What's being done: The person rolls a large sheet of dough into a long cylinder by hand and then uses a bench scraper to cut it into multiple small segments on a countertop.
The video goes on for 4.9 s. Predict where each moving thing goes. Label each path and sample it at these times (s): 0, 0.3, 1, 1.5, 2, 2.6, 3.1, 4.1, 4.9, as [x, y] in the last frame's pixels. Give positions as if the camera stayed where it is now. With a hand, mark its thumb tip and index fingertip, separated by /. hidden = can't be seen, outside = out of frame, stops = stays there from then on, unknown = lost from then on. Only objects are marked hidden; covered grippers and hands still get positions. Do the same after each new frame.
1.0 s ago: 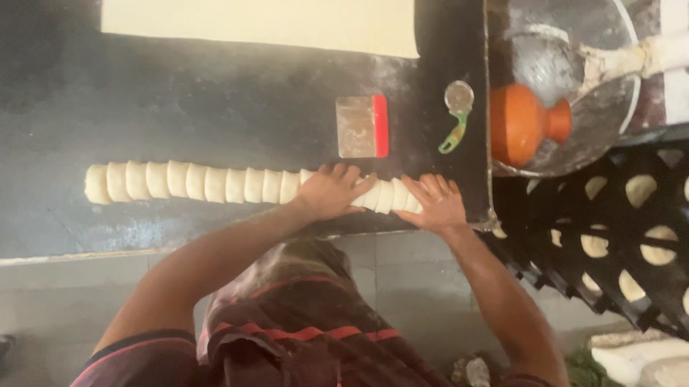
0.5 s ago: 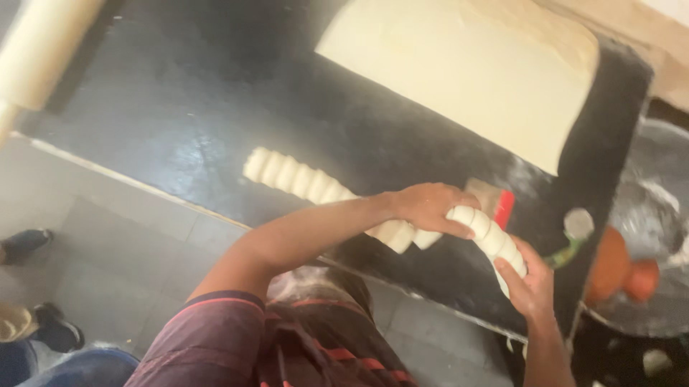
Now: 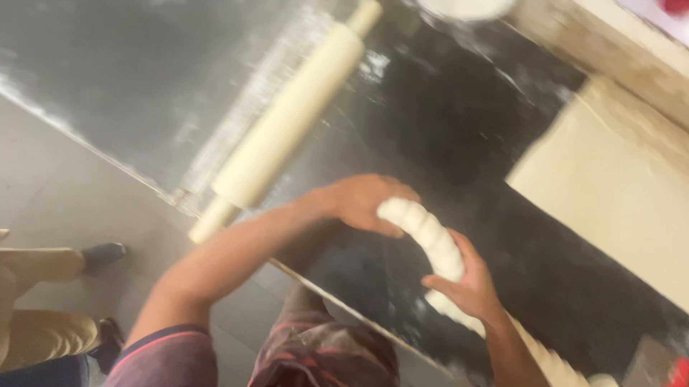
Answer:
row of sliced dough pieces: [428, 231] [261, 35] outside hidden hidden [205, 4] stops
row of sliced dough pieces: [474, 320] [474, 320] [474, 320] [474, 320] [508, 361] [460, 318] [274, 96] [183, 22] [183, 22]
small bunch of dough slices: [565, 374] [565, 374] [565, 374] [565, 374] [565, 374] [565, 374] [565, 374] [565, 374] [471, 368]
left hand: [395, 237]/[417, 205] [236, 53]/[259, 21] [321, 70]/[327, 24] [430, 297]/[462, 261] [423, 314]/[454, 283] [426, 293]/[441, 267] [280, 122]/[293, 92] [341, 75]/[350, 41] [420, 350]/[452, 331]
right hand: [425, 276]/[439, 233] [287, 85]/[300, 45] [418, 202]/[426, 194] [568, 362]/[590, 349] [447, 331]/[489, 319] [443, 306]/[463, 286] [303, 130]/[319, 101] [405, 189]/[415, 181] [482, 360]/[494, 355]

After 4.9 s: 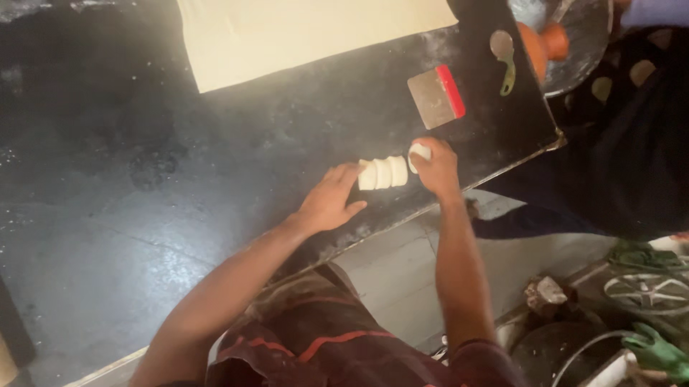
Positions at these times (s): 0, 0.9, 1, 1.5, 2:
small bunch of dough slices: [392, 171] [306, 217] [252, 233] outside outside
left hand: [363, 206]/[364, 168] [323, 229]/[328, 187] [284, 240]/[280, 196] outside outside
right hand: [412, 155]/[415, 141] [333, 215]/[330, 166] [299, 223]/[286, 172] [182, 255]/[162, 228] [203, 269]/[201, 240]

